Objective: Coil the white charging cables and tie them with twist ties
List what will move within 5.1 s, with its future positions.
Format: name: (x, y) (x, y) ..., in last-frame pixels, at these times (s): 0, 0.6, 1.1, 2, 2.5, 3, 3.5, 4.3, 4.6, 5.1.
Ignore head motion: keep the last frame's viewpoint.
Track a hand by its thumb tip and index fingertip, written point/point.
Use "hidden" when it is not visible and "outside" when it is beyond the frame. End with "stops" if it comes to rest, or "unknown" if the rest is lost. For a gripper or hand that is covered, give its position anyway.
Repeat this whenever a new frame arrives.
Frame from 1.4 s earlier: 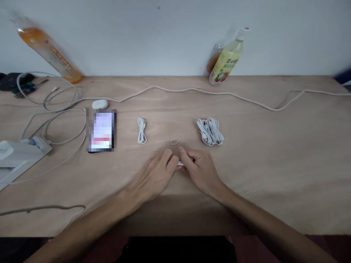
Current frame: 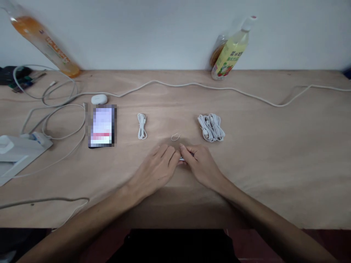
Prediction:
coiled white charging cable: (181, 159) (179, 158) (179, 158) (179, 159) (179, 161) (181, 160) (181, 160) (169, 144) (155, 134) (160, 136)
left hand: (176, 158)/(175, 158) (179, 160)/(177, 161) (179, 161)/(180, 168) (180, 162)/(178, 168) (181, 163)/(183, 170) (182, 163)/(184, 170) (180, 161)/(179, 172) (167, 147)/(167, 159) (153, 136)/(155, 149) (158, 137)/(158, 151)
right hand: (178, 146)/(190, 161) (178, 146)/(184, 162) (184, 146)/(187, 163) (180, 147)/(185, 164) (182, 149)/(183, 166) (185, 148)/(186, 166) (185, 148)/(185, 164) (194, 137)/(182, 138) (179, 140)/(175, 140) (177, 138)/(177, 141)

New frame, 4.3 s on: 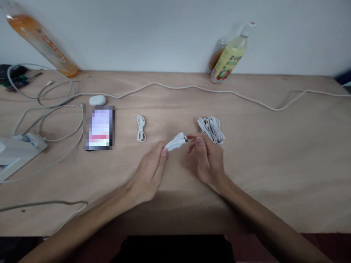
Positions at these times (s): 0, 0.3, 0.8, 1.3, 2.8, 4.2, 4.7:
coiled white charging cable: (169, 147) (155, 136) (160, 138) hidden (162, 139) (163, 141) (171, 147)
white twist tie: (175, 140) (175, 140) (174, 142) (170, 148) (165, 155) (171, 150) (173, 151)
left hand: (167, 150)/(167, 162) (153, 139)/(155, 152) (158, 140)/(157, 153) unknown
right hand: (194, 139)/(182, 140) (178, 142)/(175, 142) (177, 141)/(177, 144) (173, 146)/(172, 149) (172, 154)/(169, 157) (179, 154)/(176, 157) (177, 150)/(176, 154)

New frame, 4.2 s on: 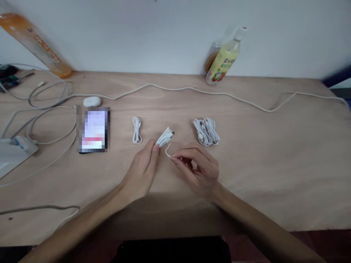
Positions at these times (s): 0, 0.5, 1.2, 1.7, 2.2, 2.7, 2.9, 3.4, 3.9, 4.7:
coiled white charging cable: (160, 143) (168, 149) stops
left hand: (163, 146)/(159, 159) (165, 153)/(161, 164) (164, 153)/(163, 163) (164, 152)/(160, 165) (165, 146)/(161, 163) (170, 145)/(162, 160) (171, 145)/(161, 161) (171, 146)/(158, 166) (169, 144)/(164, 163) (174, 146)/(166, 163)
right hand: (175, 156)/(173, 159) (174, 153)/(173, 156) (172, 153)/(170, 156) (171, 155)/(169, 158) (170, 157)/(173, 163) (165, 158)/(171, 152) (166, 156)/(171, 156) (170, 155)/(172, 157) (172, 152)/(168, 158) (170, 151)/(172, 163)

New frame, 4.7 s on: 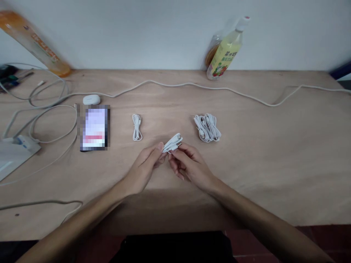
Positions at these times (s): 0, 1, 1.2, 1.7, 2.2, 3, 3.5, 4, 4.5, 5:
coiled white charging cable: (167, 147) (171, 153) (172, 153) (169, 149) (167, 158) (167, 165) (165, 172) (171, 154) (172, 149) (171, 155)
white twist tie: (168, 152) (173, 153) (174, 154) (171, 155) (169, 157) (169, 163) (168, 164) (174, 151) stops
left hand: (173, 142)/(165, 160) (176, 151)/(168, 174) (175, 149)/(172, 167) (175, 153)/(175, 145) (172, 147)/(168, 142) (176, 147)/(172, 146) (177, 152)/(174, 148) (166, 153)/(175, 145) (174, 154)/(174, 148) (178, 155)/(176, 150)
right hand: (169, 148)/(171, 159) (178, 153)/(175, 162) (178, 153)/(175, 160) (178, 148)/(177, 159) (171, 157)/(177, 169) (173, 163)/(170, 172) (172, 164)/(169, 172) (177, 149)/(179, 161) (176, 147)/(181, 159) (177, 151)/(178, 164)

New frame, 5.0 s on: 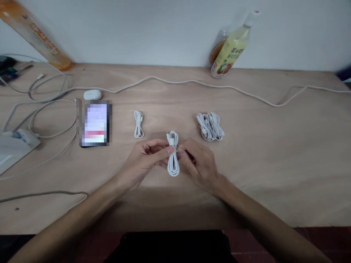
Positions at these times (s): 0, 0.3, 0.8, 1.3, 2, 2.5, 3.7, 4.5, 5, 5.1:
coiled white charging cable: (173, 153) (172, 155) (172, 153) (177, 151) (174, 152) (173, 150) (168, 151) (170, 142) stops
white twist tie: (176, 151) (175, 152) (175, 150) (175, 150) (176, 150) (176, 148) (168, 150) (173, 140) stops
left hand: (180, 153)/(178, 148) (180, 155)/(179, 150) (174, 145)/(176, 139) (176, 153)/(178, 147) (180, 150)/(177, 152) (179, 148)/(175, 151) (172, 146)/(174, 146) (176, 149)/(170, 134) (174, 147)/(164, 133) (174, 147)/(164, 134)
right hand: (180, 150)/(180, 163) (179, 152)/(179, 164) (178, 149)/(180, 160) (178, 141)/(187, 158) (177, 144)/(183, 159) (180, 141)/(182, 157) (178, 147)/(170, 139) (173, 149)/(176, 148) (168, 154)/(176, 152) (167, 155)/(176, 153)

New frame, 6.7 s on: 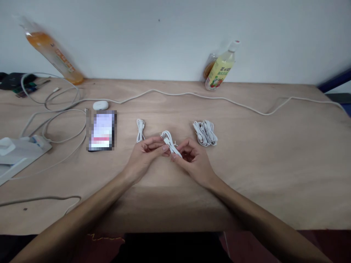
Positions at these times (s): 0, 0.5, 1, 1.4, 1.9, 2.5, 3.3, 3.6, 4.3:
white twist tie: (174, 144) (171, 146) (168, 147) (167, 149) (165, 148) (171, 143) (171, 147) (170, 143) (173, 152)
left hand: (171, 147)/(168, 142) (170, 143)/(169, 139) (168, 141)/(161, 144) (166, 139)/(156, 138) (168, 138)/(161, 143) (171, 145)/(169, 142) (172, 147)/(169, 143) (166, 138)/(165, 135) (164, 137)/(168, 144)
right hand: (168, 154)/(177, 154) (175, 148)/(173, 155) (174, 145)/(172, 155) (174, 146)/(170, 159) (169, 153)/(167, 160) (173, 147)/(165, 158) (168, 155)/(172, 160) (171, 152)/(170, 153) (178, 143)/(186, 149)

